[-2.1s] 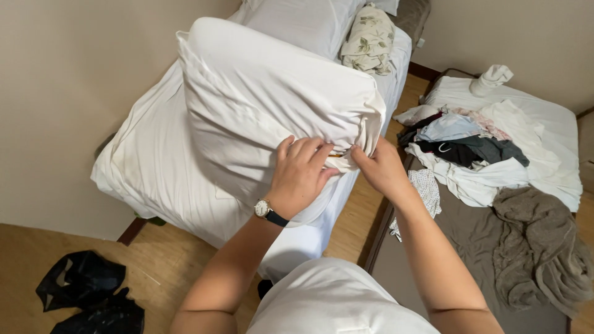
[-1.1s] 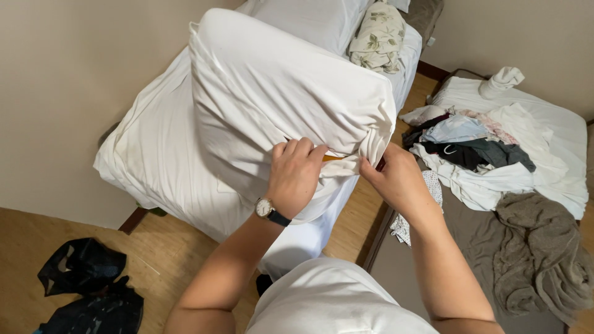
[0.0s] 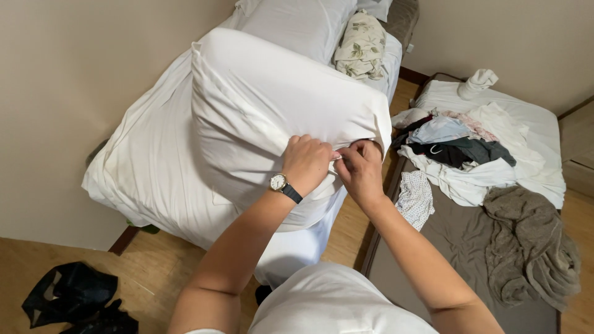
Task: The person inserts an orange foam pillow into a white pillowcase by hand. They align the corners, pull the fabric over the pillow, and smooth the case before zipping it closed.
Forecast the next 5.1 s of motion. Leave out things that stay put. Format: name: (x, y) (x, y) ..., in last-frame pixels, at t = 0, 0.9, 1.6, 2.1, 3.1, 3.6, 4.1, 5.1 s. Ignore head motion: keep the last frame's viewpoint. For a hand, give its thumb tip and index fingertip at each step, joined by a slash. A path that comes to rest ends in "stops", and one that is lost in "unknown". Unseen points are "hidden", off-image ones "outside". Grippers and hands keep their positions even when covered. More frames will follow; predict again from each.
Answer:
orange pillow in white pillowcase: (283, 122) (284, 137) (295, 132) (288, 135) (282, 126) (271, 134) (258, 126) (249, 124)
left hand: (332, 153)/(325, 159) (308, 153)/(306, 157) (269, 129)/(268, 129) (247, 146)/(245, 129) (195, 107)/(196, 109) (193, 116)/(199, 116) (197, 117)/(207, 102) (195, 117)/(192, 119)
right hand: (338, 157)/(338, 152) (332, 185)/(332, 177) (331, 181)/(337, 168) (325, 189)/(332, 177) (247, 174)/(262, 176) (237, 130)/(235, 117) (213, 122)/(219, 125) (205, 100)/(215, 99)

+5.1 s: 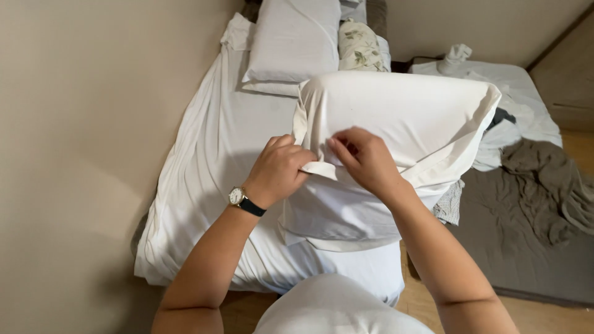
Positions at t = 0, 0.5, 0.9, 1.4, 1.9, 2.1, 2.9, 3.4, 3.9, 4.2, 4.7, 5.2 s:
orange pillow in white pillowcase: (382, 156) (364, 169) (369, 174) (368, 175) (373, 178) (370, 176) (372, 171) (378, 181) (359, 177) (345, 174) (344, 173) (369, 168)
left hand: (315, 164)/(309, 166) (283, 127)/(274, 98) (284, 127)/(283, 123) (279, 95)/(289, 95) (293, 112)/(296, 114) (296, 106)/(296, 109) (356, 135)/(350, 115) (362, 154)/(366, 158) (336, 154)/(329, 156) (327, 154)/(319, 157) (329, 147)/(321, 152) (381, 147)/(375, 145)
right hand: (328, 144)/(331, 140) (320, 111)/(327, 90) (321, 124)/(323, 111) (318, 147)/(321, 146) (376, 121)/(381, 102) (378, 117)/(380, 114) (379, 110)/(381, 113) (357, 149)/(383, 105) (398, 154)/(410, 137) (428, 153)/(458, 132) (430, 172)/(464, 157) (454, 156)/(462, 158)

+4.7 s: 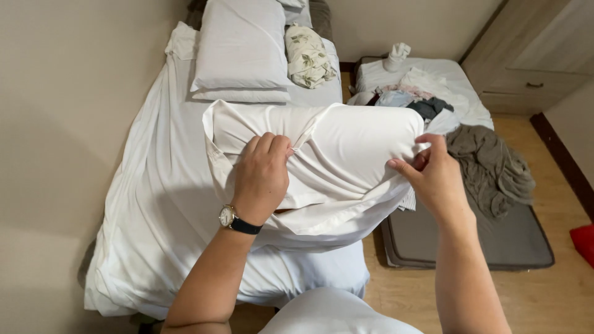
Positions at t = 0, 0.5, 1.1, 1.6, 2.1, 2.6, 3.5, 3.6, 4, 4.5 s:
orange pillow in white pillowcase: (311, 173) (334, 164) (348, 173) (343, 171) (358, 163) (349, 165) (329, 174) (332, 174) (325, 171) (322, 174)
left hand: (293, 149)/(285, 154) (342, 143)/(336, 142) (384, 143)/(378, 144) (387, 144)/(382, 146) (280, 198)/(289, 186) (257, 180)/(254, 183) (284, 152)/(280, 154) (284, 153)/(282, 151) (303, 152)/(282, 114) (300, 131)/(303, 135)
right hand: (391, 163)/(420, 145) (411, 145)/(418, 146) (427, 150)/(440, 145) (387, 190)/(381, 187) (424, 173)/(422, 168) (389, 184)/(393, 166) (330, 156)/(331, 153) (336, 145)/(335, 144) (342, 129)/(327, 125) (334, 127)/(323, 124)

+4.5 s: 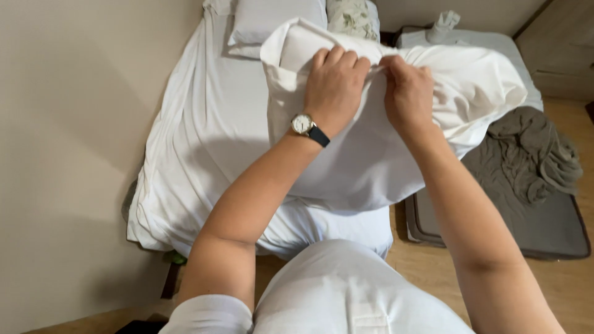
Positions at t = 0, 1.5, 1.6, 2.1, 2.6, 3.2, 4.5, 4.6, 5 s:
orange pillow in white pillowcase: (376, 117) (411, 100) (410, 97) (404, 94) (406, 83) (410, 79) (382, 67) (378, 71) (371, 84)
left hand: (362, 66)/(363, 73) (366, 107)/(337, 86) (373, 112)/(348, 94) (387, 108)/(368, 85) (402, 108)/(388, 92) (405, 107)/(395, 87) (378, 34)/(376, 33) (384, 32)/(382, 32) (368, 42)/(365, 45)
right hand: (393, 69)/(382, 66) (456, 74)/(453, 65) (457, 75)/(454, 65) (445, 68)/(441, 65) (447, 45)/(441, 44) (437, 36)/(433, 35) (390, 64)/(399, 62) (387, 69)/(390, 71) (369, 56)/(369, 68)

